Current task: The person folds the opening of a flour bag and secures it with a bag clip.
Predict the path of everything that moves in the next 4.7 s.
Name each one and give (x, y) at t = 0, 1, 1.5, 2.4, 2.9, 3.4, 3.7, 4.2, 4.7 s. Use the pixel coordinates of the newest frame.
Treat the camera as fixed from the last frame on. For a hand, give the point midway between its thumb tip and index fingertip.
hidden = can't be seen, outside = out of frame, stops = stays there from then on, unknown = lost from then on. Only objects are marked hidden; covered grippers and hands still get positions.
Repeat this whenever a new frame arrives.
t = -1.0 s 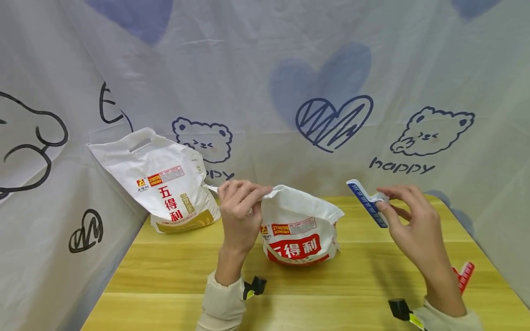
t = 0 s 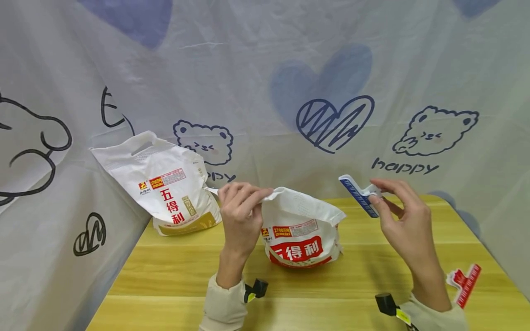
blue bag clip: (360, 195) (352, 192) (348, 192) (344, 196) (340, 199) (334, 201) (333, 200) (328, 201) (322, 201)
right hand: (365, 191) (358, 189) (354, 189) (351, 195) (347, 195) (339, 197) (339, 197) (333, 195) (327, 196)

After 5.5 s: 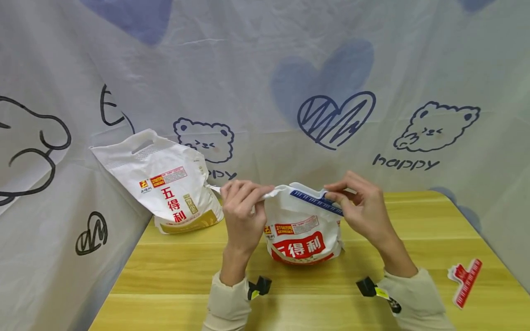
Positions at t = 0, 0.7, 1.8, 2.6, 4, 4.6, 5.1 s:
blue bag clip: (317, 200) (317, 200) (321, 199) (322, 202) (336, 207) stops
left hand: (265, 189) (264, 189) (265, 187) (266, 186) (278, 221) (288, 247) (294, 251)
right hand: (323, 194) (316, 195) (316, 196) (315, 196) (332, 215) (324, 238) (318, 251)

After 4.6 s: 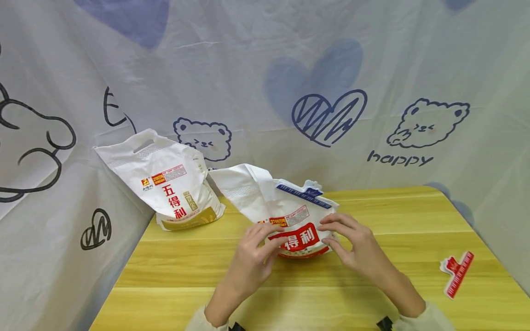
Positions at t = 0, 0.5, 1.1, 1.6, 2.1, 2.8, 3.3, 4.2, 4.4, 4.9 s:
white and red flour bag: (290, 217) (289, 217) (289, 218) (289, 216) (290, 213) (299, 207) (314, 201) (339, 194) (345, 191) (360, 186)
left hand: (283, 240) (289, 245) (291, 240) (290, 239) (289, 235) (296, 230) (308, 224) (332, 217) (337, 215) (350, 212)
right hand: (317, 232) (312, 245) (311, 241) (312, 239) (313, 236) (320, 232) (334, 228) (357, 222) (362, 219) (377, 214)

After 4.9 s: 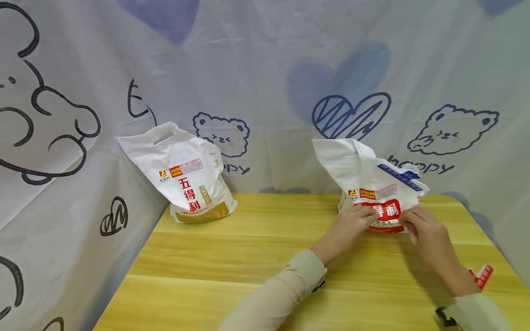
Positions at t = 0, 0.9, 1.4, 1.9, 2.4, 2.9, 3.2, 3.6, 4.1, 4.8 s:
white and red flour bag: (378, 190) (395, 185) (397, 182) stops
left hand: (366, 216) (379, 214) (381, 215) (381, 219) (374, 218) (350, 218) (331, 216) (306, 211) (278, 211) (243, 208)
right hand: (394, 219) (409, 213) (411, 212) (411, 214) (408, 214) (398, 211) (388, 210) (372, 210) (348, 207) (314, 208)

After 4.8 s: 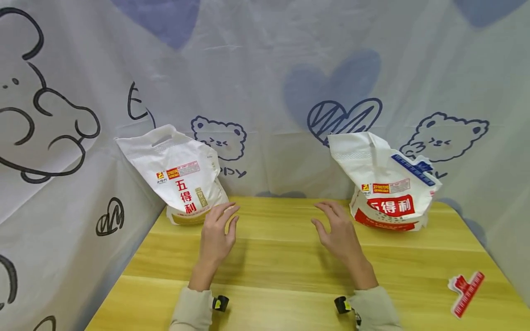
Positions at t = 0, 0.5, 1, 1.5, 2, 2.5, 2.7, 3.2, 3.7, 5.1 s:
white and gold flour bag: (181, 177) (181, 177) (181, 177) (181, 177) (181, 177) (179, 177) (180, 178) (180, 180) (181, 181) (190, 185)
left hand: (238, 210) (218, 207) (197, 203) (181, 202) (180, 203) (182, 204) (183, 205) (186, 205) (187, 206) (196, 211)
right hand: (308, 211) (287, 213) (260, 213) (231, 207) (213, 204) (199, 203) (201, 204) (201, 203) (203, 202) (212, 205)

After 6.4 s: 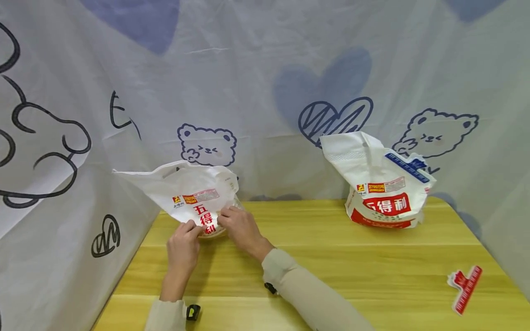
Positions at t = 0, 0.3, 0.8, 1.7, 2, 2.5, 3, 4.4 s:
white and gold flour bag: (195, 198) (195, 199) (201, 201) (218, 203) (227, 204) (236, 207) (246, 209) (277, 219)
left hand: (203, 226) (205, 227) (209, 228) (224, 232) (232, 234) (241, 236) (248, 240) (279, 251)
right hand: (222, 218) (223, 220) (229, 222) (244, 227) (251, 230) (260, 233) (270, 236) (298, 249)

